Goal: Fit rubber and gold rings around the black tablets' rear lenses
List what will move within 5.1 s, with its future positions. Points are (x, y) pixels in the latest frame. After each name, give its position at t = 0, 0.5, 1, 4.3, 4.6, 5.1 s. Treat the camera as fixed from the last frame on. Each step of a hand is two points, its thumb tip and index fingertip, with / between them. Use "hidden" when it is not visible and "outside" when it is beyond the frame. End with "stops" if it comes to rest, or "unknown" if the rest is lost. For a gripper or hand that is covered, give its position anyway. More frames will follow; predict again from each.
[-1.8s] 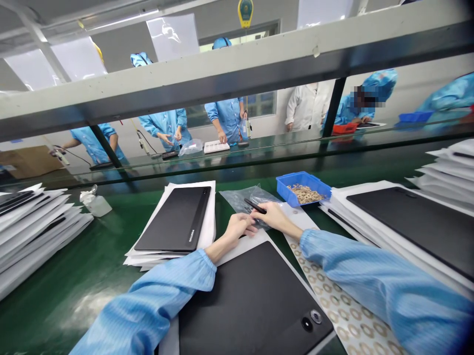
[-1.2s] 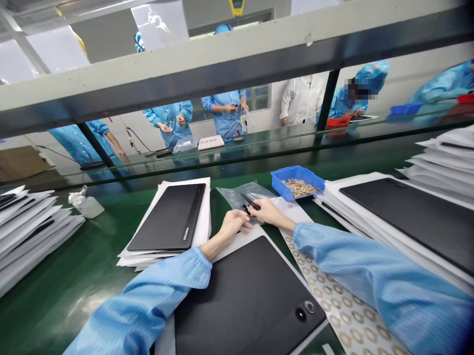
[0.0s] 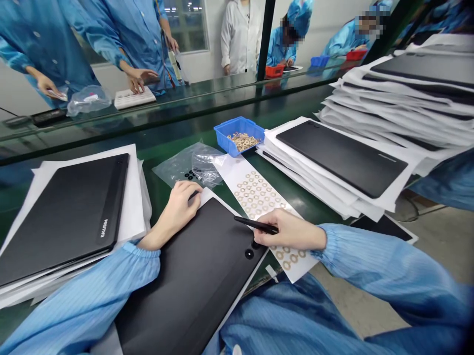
black tweezers: (256, 225) (257, 227) (243, 207) (440, 116) (417, 133) (411, 140)
black tablet with white foam sheet: (193, 278) (193, 278) (197, 272) outside stops
black tablet with white foam sheet: (341, 156) (341, 156) (341, 156) (341, 156) (341, 156) (352, 154)
left hand: (198, 194)/(204, 193) (199, 193)/(204, 192) (187, 215)/(183, 216) (99, 301)/(102, 272) (309, 242)/(302, 225) (316, 165)/(317, 168)
right hand: (258, 239)/(261, 245) (258, 242)/(265, 243) (238, 213)/(245, 214) (412, 128)/(395, 145) (394, 139)/(389, 146) unknown

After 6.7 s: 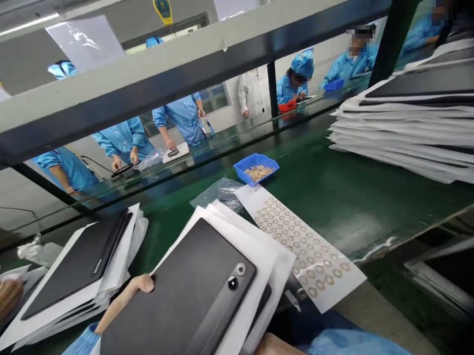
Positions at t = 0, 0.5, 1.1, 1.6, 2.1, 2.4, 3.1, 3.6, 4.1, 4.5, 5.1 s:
black tweezers: hidden hidden (304, 187) (275, 191) (276, 191) (281, 183) (289, 244) (289, 243) (291, 243) (293, 245) (307, 249)
black tablet with white foam sheet: (240, 271) (204, 297) (209, 284) stops
stack of black tablets and foam sheets: (249, 273) (217, 297) stops
white sheet of gold rings: (298, 245) (298, 245) (305, 227) (304, 228) (302, 229) (300, 228) (296, 219) stops
small gold ring: hidden hidden hidden hidden hidden (265, 204) (262, 278) stops

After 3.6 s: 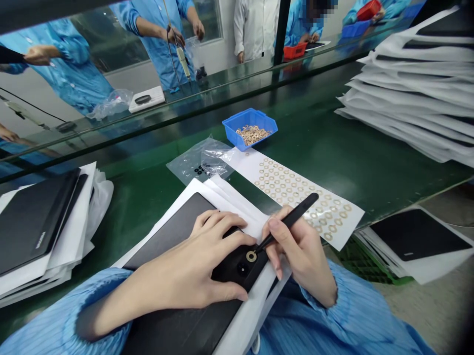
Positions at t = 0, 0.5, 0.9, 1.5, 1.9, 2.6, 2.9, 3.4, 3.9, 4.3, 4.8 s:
black tweezers: (288, 221) (290, 221) (292, 224) (312, 232) (317, 237) (318, 258) (355, 205) (253, 102) (200, 164) (203, 152) (199, 150)
clear plastic bag with black rings: (199, 164) (199, 164) (199, 164) (199, 164) (199, 164) (199, 164) (199, 164) (199, 164) (191, 161) (196, 158) (186, 157)
small gold ring: (251, 256) (251, 256) (252, 257) (253, 254) (252, 255) (251, 261) (279, 245) hidden hidden hidden hidden
left hand: (250, 298)/(257, 247) (247, 296)/(257, 247) (243, 292)/(251, 247) (233, 281)/(254, 258) (232, 275)/(255, 257) (234, 278)/(246, 258) (231, 267)/(244, 243) (202, 183)/(203, 182) (195, 176)/(187, 188) (187, 165)/(186, 183) (196, 168)/(196, 171)
right hand: (270, 219)/(271, 234) (271, 222)/(273, 235) (272, 225)/(273, 235) (279, 235)/(277, 243) (280, 239)/(279, 247) (272, 255)/(276, 261) (309, 207)/(308, 220) (249, 110)/(248, 111) (198, 172)/(205, 170) (201, 160)/(204, 163) (195, 159)/(199, 162)

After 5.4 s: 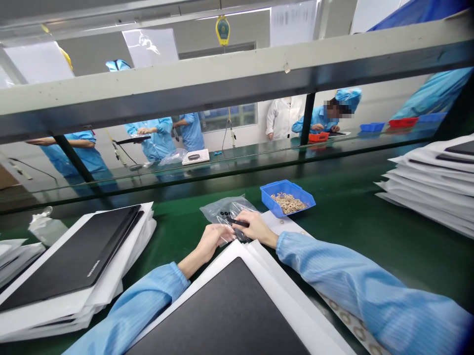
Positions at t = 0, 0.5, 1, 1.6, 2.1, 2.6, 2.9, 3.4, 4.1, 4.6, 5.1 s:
black tweezers: (238, 222) (234, 225) (244, 209) (312, 286) (318, 338) (310, 344) (358, 332) (351, 333) (341, 323) (241, 218) (215, 215)
small black rubber ring: hidden hidden hidden (298, 326) outside outside stops
left hand: (232, 222)/(233, 231) (234, 225)/(235, 233) (224, 234)/(208, 243) (226, 326)/(237, 289) outside outside outside outside outside outside outside
right hand: (234, 225)/(235, 227) (236, 230)/(238, 231) (236, 220)/(239, 224) (296, 305)/(295, 314) outside outside (325, 315)/outside (315, 330)/(332, 344) (301, 322)/(318, 333) (228, 228)/(236, 228) (207, 222)/(215, 221)

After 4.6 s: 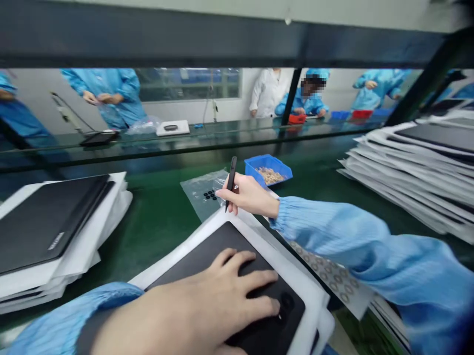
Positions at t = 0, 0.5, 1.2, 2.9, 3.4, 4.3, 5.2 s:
black tweezers: (230, 183) (200, 185) (227, 191) (292, 187) (293, 201) (307, 193) (347, 287)
black tablet with white foam sheet: (218, 296) (218, 296) (211, 278) (91, 210) stops
white sheet of gold rings: (318, 264) (318, 264) (318, 264) (318, 264) (313, 245) (310, 240) (319, 237)
small gold ring: hidden hidden hidden hidden hidden (283, 211) (304, 319)
left hand: outside/(285, 315) (253, 316)/(283, 308) (225, 225)/(208, 223) unknown
right hand: (216, 193)/(225, 193) (192, 191)/(200, 190) (223, 211)/(231, 208) (278, 173)/(282, 194) (279, 197)/(285, 206) (290, 193)/(293, 203) (324, 282)/(323, 296)

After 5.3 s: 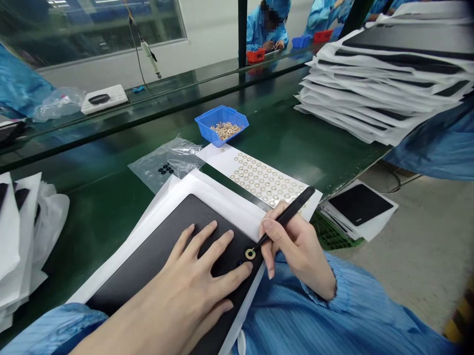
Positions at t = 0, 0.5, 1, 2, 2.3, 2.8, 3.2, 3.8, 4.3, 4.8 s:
black tweezers: (286, 216) (286, 217) (289, 218) (294, 220) (299, 224) (298, 227) (312, 178) (205, 88) (169, 159) (167, 154)
small gold ring: (250, 253) (250, 253) (250, 253) (250, 251) (250, 251) (250, 252) (264, 224) hidden hidden hidden
left hand: (222, 294)/(255, 267) (218, 294)/(253, 268) (222, 289)/(256, 263) (241, 287)/(253, 254) (234, 291)/(250, 254) (242, 290)/(239, 247) (230, 295)/(241, 247) (143, 178)/(143, 189) (142, 178)/(142, 189) (152, 166)/(157, 172)
right hand: (264, 218)/(268, 229) (263, 220)/(268, 231) (262, 226)/(268, 234) (271, 229)/(268, 235) (271, 234)/(268, 236) (267, 238)/(268, 242) (277, 190)/(277, 201) (202, 103)/(205, 109) (166, 166)/(175, 166) (164, 163)/(172, 164)

